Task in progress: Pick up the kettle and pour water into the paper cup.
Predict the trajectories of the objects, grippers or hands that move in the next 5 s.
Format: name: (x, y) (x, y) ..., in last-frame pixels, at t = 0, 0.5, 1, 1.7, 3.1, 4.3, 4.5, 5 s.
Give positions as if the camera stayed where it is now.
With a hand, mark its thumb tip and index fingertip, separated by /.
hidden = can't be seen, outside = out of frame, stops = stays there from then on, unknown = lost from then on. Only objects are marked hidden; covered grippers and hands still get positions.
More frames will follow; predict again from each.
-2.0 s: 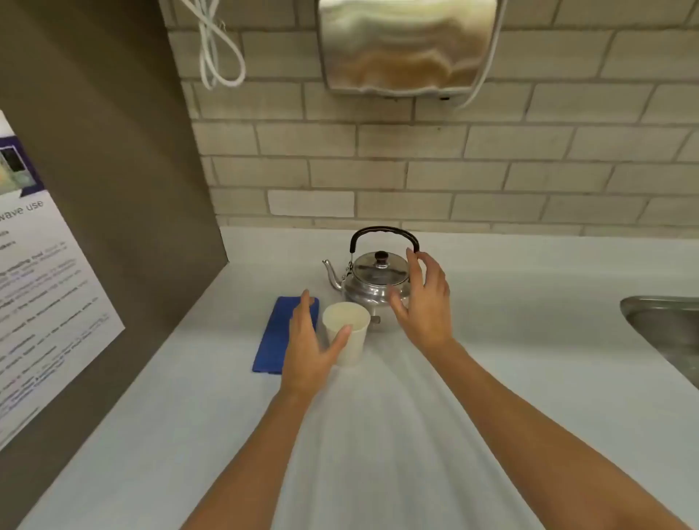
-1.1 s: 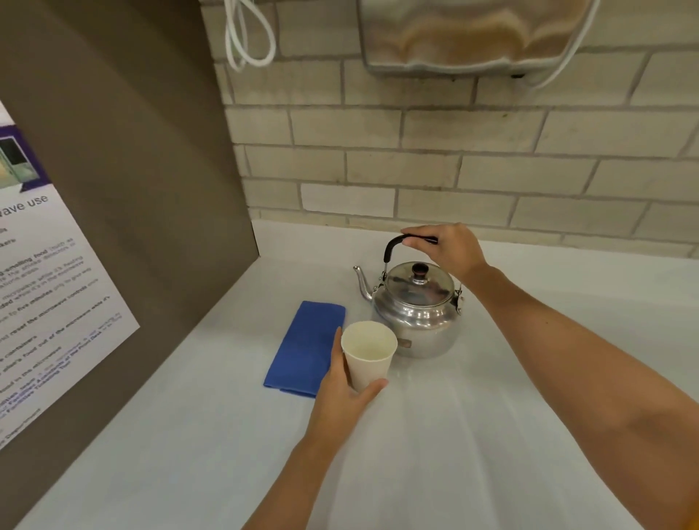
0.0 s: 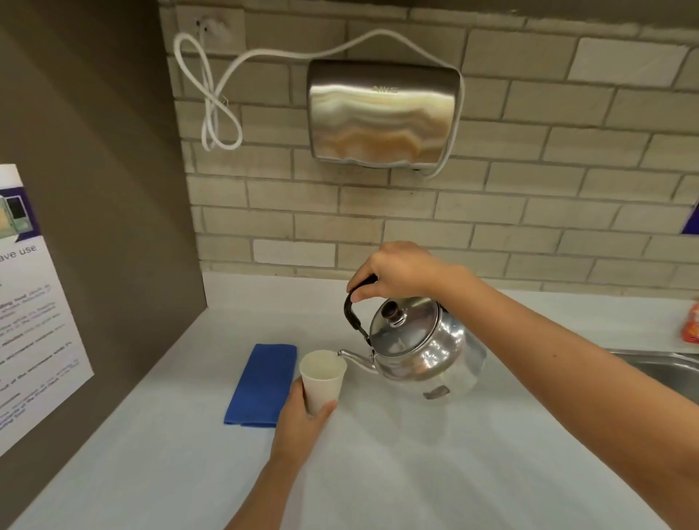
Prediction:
silver kettle with black handle: (424, 348) (425, 343) (430, 344) (432, 346) (427, 341) (425, 346) (426, 349) (372, 335)
right hand: (351, 296)/(346, 287) (344, 296)/(342, 291) (345, 295)/(342, 289) (348, 299)/(345, 293) (343, 297)/(340, 290) (351, 295)/(347, 288) (375, 283)/(368, 276) (354, 272)/(353, 269)

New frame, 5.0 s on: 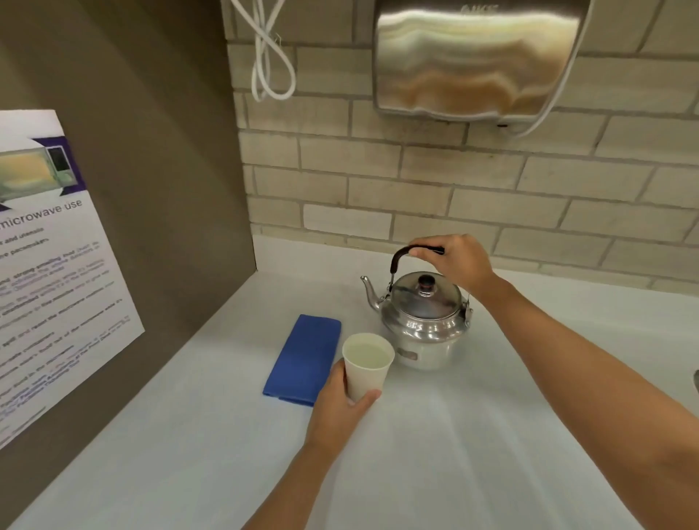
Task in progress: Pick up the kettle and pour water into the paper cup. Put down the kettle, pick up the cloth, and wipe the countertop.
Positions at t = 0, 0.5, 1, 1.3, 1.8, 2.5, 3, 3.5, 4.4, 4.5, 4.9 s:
silver kettle with black handle: (424, 322) (404, 324) stops
folded blue cloth: (305, 358) (305, 358) (305, 358) (310, 359) (233, 410) (364, 510) (386, 504) (479, 455) (500, 391) (502, 425) (487, 444)
left hand: (380, 391)/(354, 356) (379, 390)/(354, 355) (311, 371)/(311, 335) (323, 339)/(325, 321) (244, 389)/(239, 359) (379, 482)/(348, 441) (407, 472)/(374, 433) (496, 428)/(477, 391) (522, 374)/(505, 349) (522, 403)/(503, 373) (506, 423)/(478, 388)
right hand: (410, 250)/(409, 246) (396, 259)/(394, 255) (433, 365)/(425, 342) (429, 413)/(424, 391) (436, 419)/(432, 396) (504, 446)/(490, 418) (530, 441)/(510, 415) (561, 402)/(549, 378) (560, 405)/(548, 390) (558, 407)/(548, 389) (542, 424)/(530, 404)

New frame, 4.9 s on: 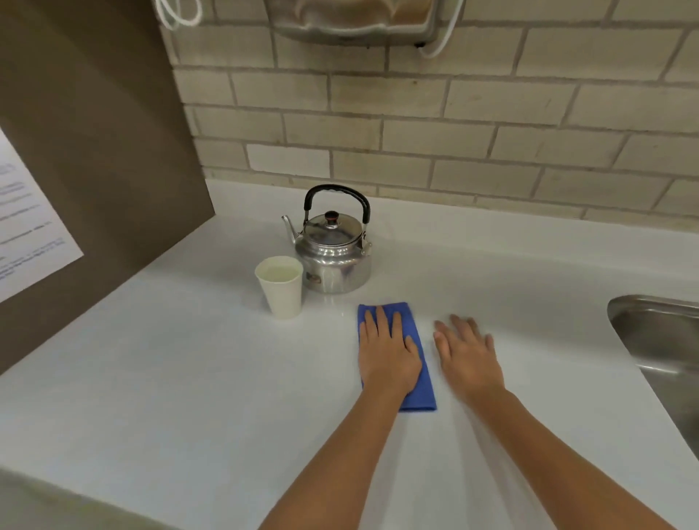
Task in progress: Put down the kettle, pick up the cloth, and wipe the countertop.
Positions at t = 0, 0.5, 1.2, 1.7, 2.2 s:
folded blue cloth: (394, 354) (291, 397) (237, 315) (243, 278) (247, 278)
left hand: (405, 332)/(389, 306) (304, 367)/(274, 341) (252, 299)/(249, 276) (259, 265)/(258, 247) (262, 265)/(265, 247)
right hand: (439, 334)/(438, 320) (360, 323)/(359, 310) (350, 303)/(354, 292) (359, 296)/(364, 286) (361, 298)/(365, 285)

